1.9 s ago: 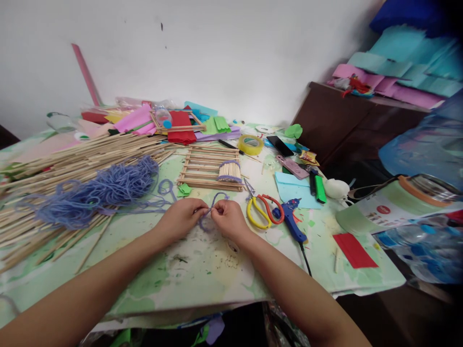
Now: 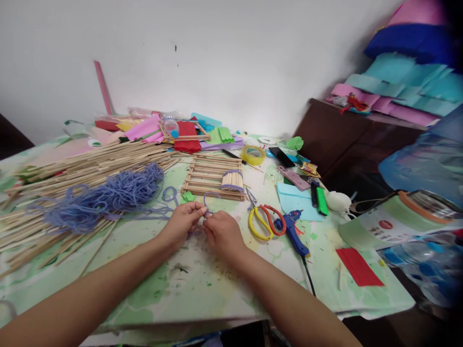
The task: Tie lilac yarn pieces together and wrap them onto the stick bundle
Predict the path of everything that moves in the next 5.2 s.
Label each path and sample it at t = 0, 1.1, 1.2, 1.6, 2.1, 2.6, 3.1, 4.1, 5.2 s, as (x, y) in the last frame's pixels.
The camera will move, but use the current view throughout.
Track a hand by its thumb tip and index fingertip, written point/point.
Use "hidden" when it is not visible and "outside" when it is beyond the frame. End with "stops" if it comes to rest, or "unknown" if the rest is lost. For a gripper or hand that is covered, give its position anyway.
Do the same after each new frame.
lilac yarn strand: (205, 215) (220, 208) (219, 197) (234, 172) (234, 172) (236, 172) (235, 173) stops
left hand: (209, 207)/(206, 212) (213, 217)/(211, 221) (208, 203)/(208, 205) (217, 180)/(220, 181) (216, 183)/(220, 182) (220, 179)/(223, 178) (222, 181)/(223, 181) (222, 181)/(224, 181) (223, 177)/(223, 180)
right hand: (206, 225)/(206, 232) (229, 203)/(228, 202) (234, 199)/(233, 195) (245, 179)/(245, 177) (247, 184)/(243, 182) (250, 179)/(246, 178) (247, 183)/(242, 181) stops

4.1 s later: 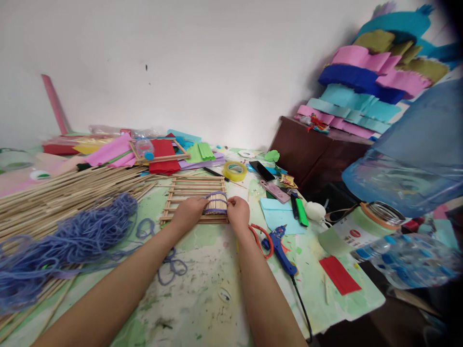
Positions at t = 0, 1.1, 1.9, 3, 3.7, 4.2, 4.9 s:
small stick bundle bound with lilac yarn: (216, 203) (216, 203) (216, 204) (225, 194) (217, 181) (219, 193) (218, 202)
lilac yarn strand: (216, 198) (217, 197) (218, 198) (225, 191) (215, 178) (217, 189) (214, 193)
left hand: (205, 205)/(208, 205) (207, 202)/(207, 203) (207, 199)/(208, 200) (208, 192)/(209, 190) (192, 181)/(198, 179) (204, 191)/(207, 191) (204, 195)/(206, 196)
right hand: (230, 203)/(226, 202) (230, 201)/(227, 200) (232, 204)/(230, 200) (240, 190)/(244, 188) (237, 175)/(241, 173) (230, 189)/(235, 189) (234, 191)/(230, 189)

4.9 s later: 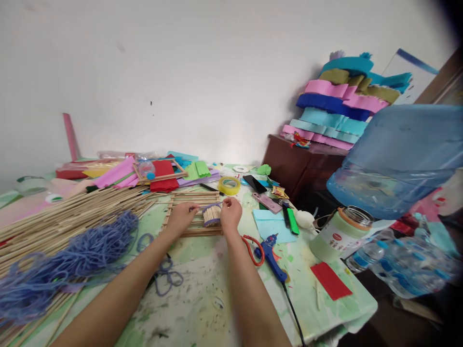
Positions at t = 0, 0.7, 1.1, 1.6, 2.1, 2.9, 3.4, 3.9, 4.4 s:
lilac yarn strand: (208, 206) (185, 242) (189, 246) (189, 249) (194, 249) (188, 248) (189, 250) (185, 250) (183, 248)
left hand: (199, 209)/(202, 210) (186, 243)/(186, 243) (190, 254)/(189, 254) (185, 255)/(188, 256) (193, 263)/(190, 268) (190, 251)/(187, 257) (188, 253)/(190, 254) (182, 247)/(184, 248) (186, 246)/(184, 251)
right hand: (226, 203)/(223, 202) (192, 238)/(189, 238) (191, 251)/(192, 260) (189, 256)/(189, 263) (197, 244)/(193, 251) (187, 255)/(189, 264) (189, 253)/(190, 263) (193, 247)/(191, 253) (186, 253)/(187, 250)

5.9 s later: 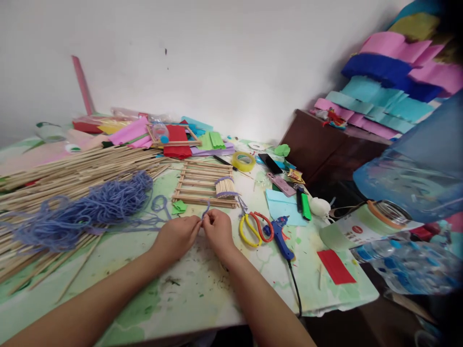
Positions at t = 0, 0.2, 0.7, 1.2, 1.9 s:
left hand: (200, 223)/(196, 228) (200, 225)/(198, 227) (199, 229)/(202, 231) (204, 222)/(203, 217) (206, 217)/(208, 215)
right hand: (207, 216)/(203, 222) (207, 214)/(202, 219) (207, 212)/(204, 216) (214, 209)/(209, 214) (205, 217)/(199, 221)

